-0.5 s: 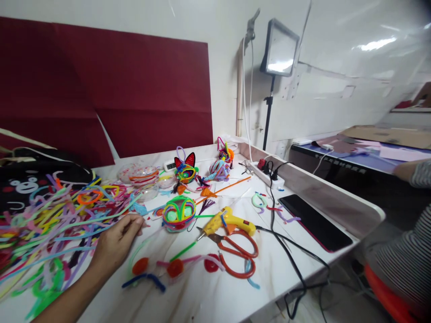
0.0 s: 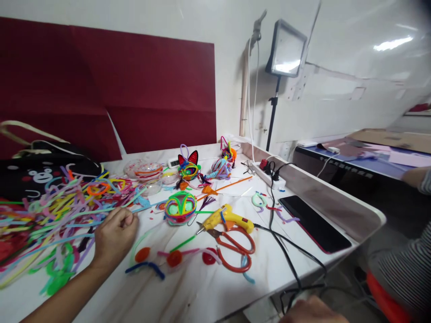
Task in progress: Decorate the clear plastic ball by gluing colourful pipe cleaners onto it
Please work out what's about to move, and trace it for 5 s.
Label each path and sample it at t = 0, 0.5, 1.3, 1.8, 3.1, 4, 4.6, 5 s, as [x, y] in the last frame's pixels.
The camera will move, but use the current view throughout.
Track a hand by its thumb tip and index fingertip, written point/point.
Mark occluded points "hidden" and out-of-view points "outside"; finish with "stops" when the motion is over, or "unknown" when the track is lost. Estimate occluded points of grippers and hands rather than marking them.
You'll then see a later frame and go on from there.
clear plastic ball decorated with green and multicoloured pipe cleaners: [180, 207] [180, 207] [180, 207] [180, 207] [180, 207] [181, 208] [181, 209] [181, 218]
long orange pipe cleaner: [232, 184] [232, 184] [232, 184] [232, 184] [232, 184] [228, 183] [205, 196] [225, 178]

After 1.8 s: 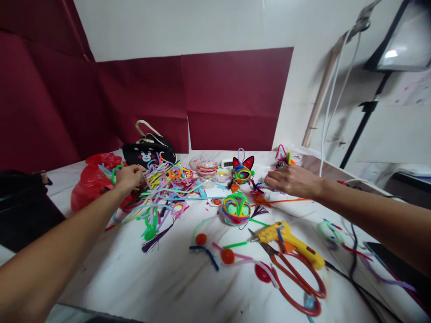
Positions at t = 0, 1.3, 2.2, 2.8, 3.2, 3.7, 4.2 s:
clear plastic ball decorated with green and multicoloured pipe cleaners: [235, 209] [235, 209] [236, 208] [237, 207] [236, 215] [236, 223] [235, 222]
long orange pipe cleaner: [287, 200] [287, 200] [289, 195] [264, 203] [291, 189] [256, 208] [252, 205]
right hand: [270, 179]/[271, 184] [301, 179]/[295, 181] [290, 194]/[283, 194] [253, 205]/[257, 207] [276, 194]/[277, 197] [247, 234]/[250, 215] [241, 231]/[247, 216]

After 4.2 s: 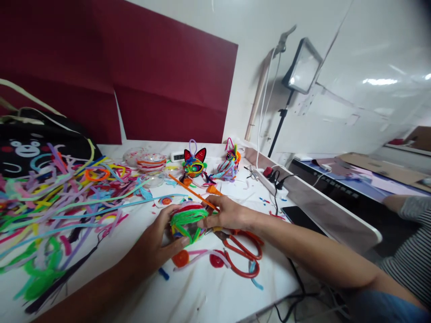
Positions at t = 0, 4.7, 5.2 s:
long orange pipe cleaner: [205, 201] [235, 198] [235, 198]
right hand: [195, 231]/[201, 213] [224, 203]/[223, 124] [209, 232]/[206, 205]

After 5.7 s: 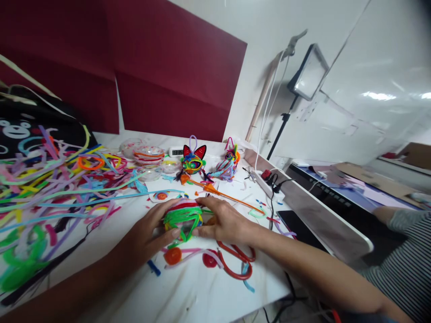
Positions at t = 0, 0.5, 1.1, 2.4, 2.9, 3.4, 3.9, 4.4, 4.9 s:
long orange pipe cleaner: [231, 198] [231, 198] [231, 198] [216, 191] [213, 188] [221, 186] [203, 191] [186, 196] [185, 196]
left hand: [179, 226]/[178, 202] [174, 216]/[180, 202] stops
right hand: [193, 233]/[193, 202] [195, 236]/[192, 205] [208, 203]/[204, 194] [214, 194]/[217, 193] [216, 192]/[215, 193] [218, 185]/[217, 185] [196, 222]/[199, 198] [193, 247]/[187, 201] [192, 246]/[186, 201]

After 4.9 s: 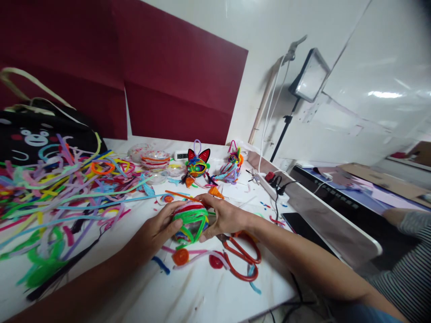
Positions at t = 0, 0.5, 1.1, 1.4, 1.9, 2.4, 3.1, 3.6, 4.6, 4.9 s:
clear plastic ball decorated with green and multicoloured pipe cleaners: [191, 223] [192, 222] [191, 223] [190, 222] [190, 222] [190, 222] [188, 207] [200, 188] [209, 163] [208, 157]
long orange pipe cleaner: [192, 198] [192, 199] [191, 198] [191, 199] [203, 194] [204, 194] [221, 200] [239, 206] stops
left hand: [184, 217]/[186, 205] [183, 217]/[186, 205] [183, 217]/[185, 204] [183, 219]/[186, 204] [188, 241]/[185, 202] [189, 245]/[186, 202] [186, 221]/[186, 193] [197, 182]/[202, 181] [200, 152]/[209, 154] [195, 146]/[206, 151]
right hand: [199, 247]/[192, 203] [199, 248]/[191, 204] [198, 247]/[191, 204] [198, 248]/[191, 204] [205, 236]/[200, 193] [205, 238]/[201, 192] [193, 225]/[190, 193] [202, 172]/[204, 183] [220, 147]/[217, 162] [222, 142]/[217, 156]

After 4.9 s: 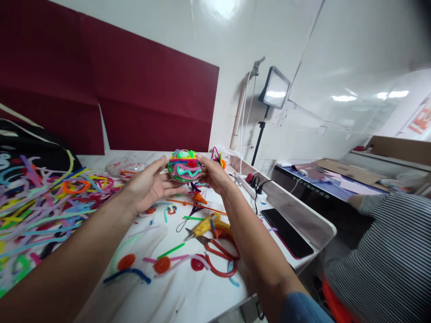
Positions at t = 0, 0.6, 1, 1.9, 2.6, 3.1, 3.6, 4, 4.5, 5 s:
clear plastic ball decorated with green and multicoloured pipe cleaners: [184, 167] [185, 166] [180, 164] [178, 164] [186, 170] [184, 173] [189, 181] [188, 183] [187, 183] [184, 184]
left hand: [170, 159]/[182, 162] [174, 163]/[180, 161] [177, 162]/[181, 160] [168, 160]/[178, 158] [181, 174]/[181, 159] [181, 193]/[181, 145] [183, 216]/[187, 149] [169, 186]/[187, 151] [173, 176]/[186, 154] [166, 186]/[187, 151]
right hand: [195, 153]/[193, 166] [193, 151]/[191, 163] [189, 152]/[187, 162] [192, 165]/[192, 163] [188, 172]/[192, 164] [182, 199]/[201, 153] [186, 208]/[215, 160] [185, 210]/[212, 163] [184, 209]/[211, 162] [182, 212]/[210, 165]

